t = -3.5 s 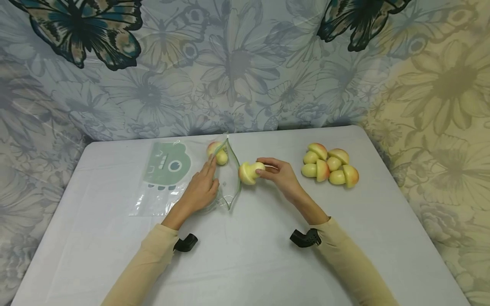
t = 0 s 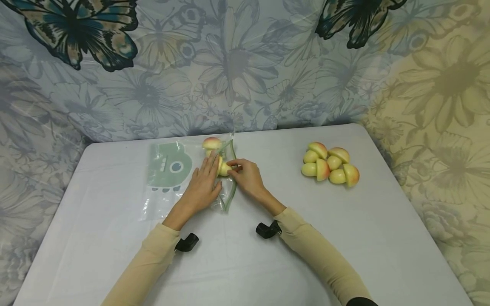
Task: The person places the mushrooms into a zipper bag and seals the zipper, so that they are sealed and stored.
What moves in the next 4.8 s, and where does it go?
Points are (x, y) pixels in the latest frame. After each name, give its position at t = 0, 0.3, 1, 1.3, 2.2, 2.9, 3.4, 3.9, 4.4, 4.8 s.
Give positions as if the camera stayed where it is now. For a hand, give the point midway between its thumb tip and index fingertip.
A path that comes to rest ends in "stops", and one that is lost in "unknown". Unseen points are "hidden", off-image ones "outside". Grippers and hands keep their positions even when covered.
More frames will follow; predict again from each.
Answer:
right hand: (234, 168) (234, 167) (233, 166) (232, 166) (241, 169) (303, 159) (352, 159) (375, 169) (362, 185) (350, 188)

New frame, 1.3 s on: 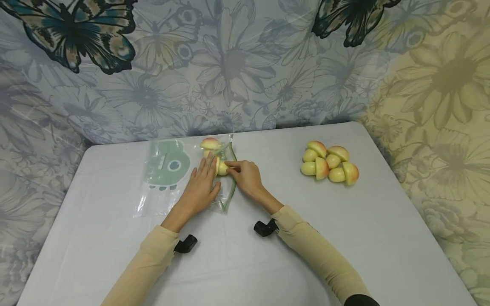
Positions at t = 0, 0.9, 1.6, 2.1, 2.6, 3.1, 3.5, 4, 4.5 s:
right hand: (231, 166) (240, 169) (302, 158) (351, 157) (374, 167) (361, 183) (349, 186) (358, 168) (355, 167)

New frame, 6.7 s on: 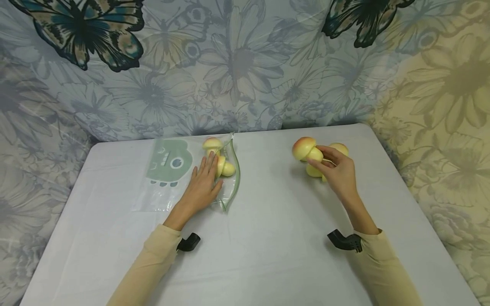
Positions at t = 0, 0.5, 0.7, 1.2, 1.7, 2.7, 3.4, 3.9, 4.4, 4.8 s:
yellow toy mushroom with reddish cap: (225, 167) (225, 167) (225, 167) (225, 167) (225, 167) (225, 167) (220, 164) (214, 161) (205, 161) (203, 160)
yellow toy mushroom with reddish cap: (307, 150) (298, 152) (292, 155) (276, 160) (262, 164) (244, 170) (238, 168) (232, 166) (231, 162) (229, 161)
right hand: (321, 154) (313, 155) (308, 157) (291, 160) (277, 163) (257, 169) (250, 168) (244, 166) (240, 164) (239, 162)

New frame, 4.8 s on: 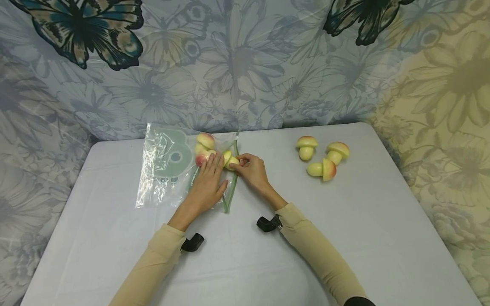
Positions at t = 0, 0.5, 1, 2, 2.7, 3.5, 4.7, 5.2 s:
yellow toy mushroom with reddish cap: (204, 159) (202, 159) (198, 159) (192, 161) stops
yellow toy mushroom with reddish cap: (230, 161) (227, 160) (223, 161) (216, 159) stops
yellow toy mushroom with reddish cap: (323, 169) (323, 169) (323, 169) (323, 169) (323, 169) hidden hidden (309, 165)
right hand: (239, 162) (240, 162) (238, 163) (234, 162) (254, 158) (300, 153) (321, 165) (317, 163)

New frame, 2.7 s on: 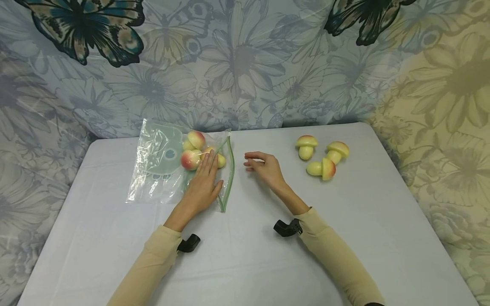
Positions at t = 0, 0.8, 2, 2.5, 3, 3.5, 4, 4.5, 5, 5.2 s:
yellow toy mushroom with reddish cap: (322, 168) hidden hidden (309, 164) (305, 167) (304, 165) (296, 165) (284, 166) (280, 166) (278, 167)
right hand: (254, 157) (300, 153) (321, 164) (317, 163) (312, 164) (310, 162) (305, 162) (294, 162) (292, 162) (290, 163)

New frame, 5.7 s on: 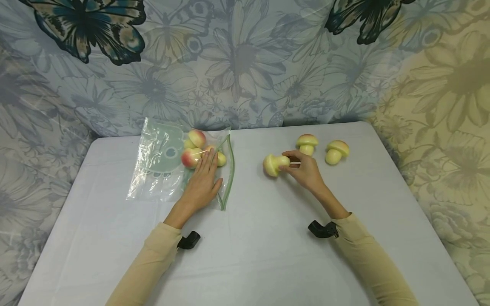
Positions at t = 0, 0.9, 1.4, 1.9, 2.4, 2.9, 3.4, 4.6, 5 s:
yellow toy mushroom with reddish cap: (276, 165) (261, 167) (247, 168) (237, 168) (228, 170) (225, 170) (223, 167) (220, 165) (218, 165)
right hand: (289, 161) (275, 164) (262, 165) (253, 166) (243, 167) (238, 170) (234, 167) (237, 160) (234, 160)

